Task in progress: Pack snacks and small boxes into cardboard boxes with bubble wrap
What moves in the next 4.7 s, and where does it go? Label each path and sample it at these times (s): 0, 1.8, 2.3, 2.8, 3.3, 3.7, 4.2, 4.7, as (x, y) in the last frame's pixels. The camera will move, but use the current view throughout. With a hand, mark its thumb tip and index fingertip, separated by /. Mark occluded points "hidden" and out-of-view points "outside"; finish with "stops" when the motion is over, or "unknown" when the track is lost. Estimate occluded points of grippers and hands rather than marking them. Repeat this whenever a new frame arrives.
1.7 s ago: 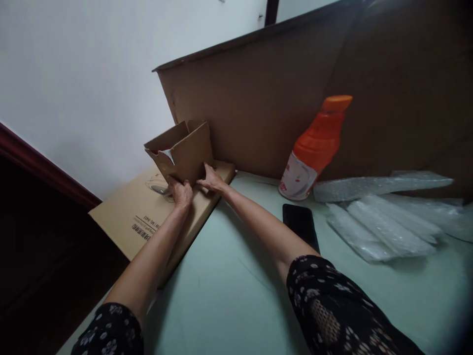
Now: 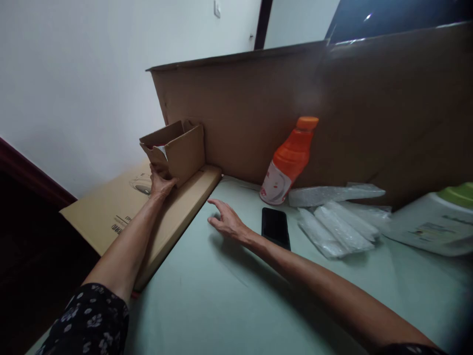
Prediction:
square bubble wrap sheet: (336, 193) (336, 193) (336, 193) (336, 193) (363, 192) outside outside outside
left hand: (176, 178)/(150, 162) outside outside (337, 276)/(342, 265) (345, 191)/(347, 187) outside/(237, 322) outside/(195, 320) outside

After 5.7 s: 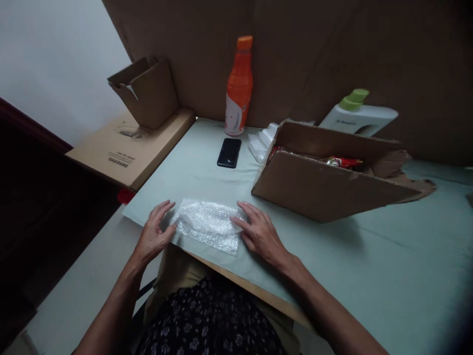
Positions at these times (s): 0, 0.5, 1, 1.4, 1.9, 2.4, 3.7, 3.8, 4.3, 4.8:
square bubble wrap sheet: (208, 225) (264, 261) (294, 280) (273, 258) (274, 256) (274, 256) (274, 256) (274, 256) (274, 252) (284, 247)
left hand: (175, 224)/(176, 204) (225, 234)/(223, 198) (257, 232)/(264, 210) (245, 216)/(250, 197) (264, 239)/(267, 218) (239, 293)/(253, 258) (229, 282)/(248, 259) (228, 281)/(247, 261) (237, 266)/(247, 251) (246, 237)/(246, 235)
right hand: (245, 228)/(233, 220) (305, 246)/(297, 241) (347, 266)/(332, 255) (318, 234)/(318, 225) (292, 250)/(294, 231) (312, 323)/(297, 306) (322, 324)/(303, 312) (318, 326)/(295, 310) (328, 311)/(315, 306) (316, 275)/(312, 269)

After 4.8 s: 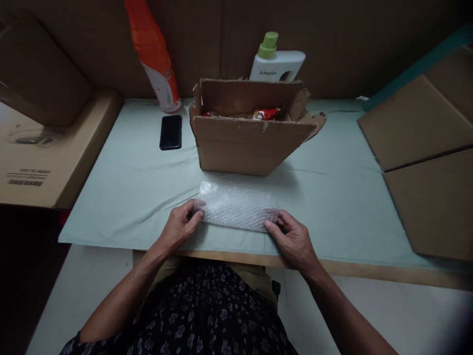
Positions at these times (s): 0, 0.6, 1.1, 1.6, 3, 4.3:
torn cardboard box with red snack bag: (248, 128) (248, 128) (248, 128) (241, 114) stops
square bubble wrap sheet: (238, 206) (236, 207) (228, 211) (234, 221) (231, 215) (230, 211)
left hand: (202, 211)/(204, 208) (204, 202)/(197, 185) (202, 223)/(199, 204) (205, 232)/(202, 234) (217, 229)/(222, 215) (217, 209)/(216, 194)
right hand: (265, 220)/(262, 216) (267, 208)/(272, 198) (251, 185)/(249, 178) (245, 167)/(240, 159) (252, 252)/(241, 243) (235, 209)/(238, 198)

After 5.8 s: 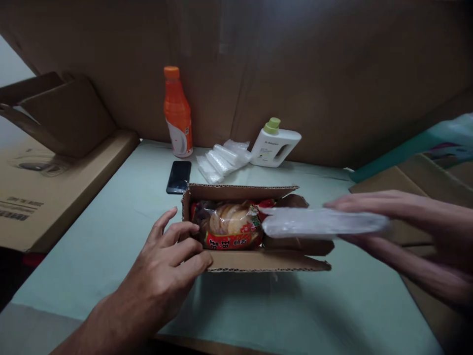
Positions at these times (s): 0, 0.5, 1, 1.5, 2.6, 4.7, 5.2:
torn cardboard box with red snack bag: (244, 229) (237, 219) (245, 213) (200, 209) (216, 250) (138, 173) (87, 115)
square bubble wrap sheet: hidden (259, 233) (271, 222) (232, 214) (190, 266) (121, 180) hidden
left hand: (196, 254)/(212, 259) (196, 245)/(213, 249) (209, 251)/(187, 216) (167, 261)/(141, 234) (151, 264)/(166, 254) unknown

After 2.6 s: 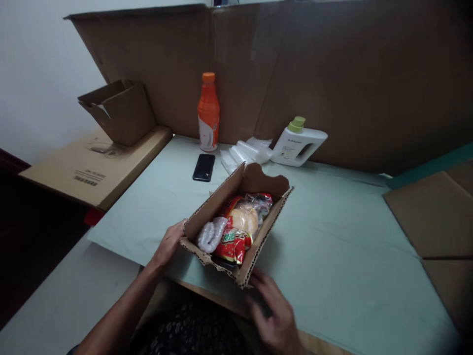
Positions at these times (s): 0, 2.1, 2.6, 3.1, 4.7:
torn cardboard box with red snack bag: (235, 223) (175, 156) (142, 112) (140, 118) (140, 118)
square bubble wrap sheet: (212, 234) (162, 163) hidden hidden hidden
cardboard box with white carton: (451, 296) hidden hidden hidden (318, 241)
right hand: (254, 293)/(249, 271) (200, 171)/(208, 152) (157, 134)/(162, 125) (157, 147)/(159, 140) (316, 269)/(321, 270)

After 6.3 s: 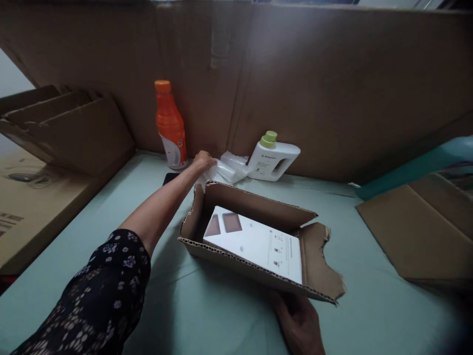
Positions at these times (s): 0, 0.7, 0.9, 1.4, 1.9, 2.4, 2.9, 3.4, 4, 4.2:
cardboard box with white carton: (255, 244) (251, 230) (251, 230) (236, 203) (232, 192) stops
narrow bubble wrap strip: (209, 171) (173, 281) (179, 287) (185, 290) (193, 288) (207, 301) (206, 307) (209, 302) (209, 302) (201, 298)
left hand: (216, 162)/(215, 160) (142, 335)/(156, 336) (133, 349)/(144, 349) (196, 220)/(199, 197) (185, 299)/(184, 268) (126, 305)/(128, 282) (156, 289)/(162, 266) (161, 291)/(157, 262) (151, 297)/(154, 269) (135, 285)/(130, 267)
right hand: (271, 289)/(270, 281) (282, 296)/(282, 277) (272, 308)/(274, 286) (243, 236)/(252, 225) (203, 280)/(209, 266) (243, 305)/(245, 295) (249, 313)/(247, 289) (260, 299)/(264, 271) (293, 310)/(293, 287) (269, 294)/(272, 270)

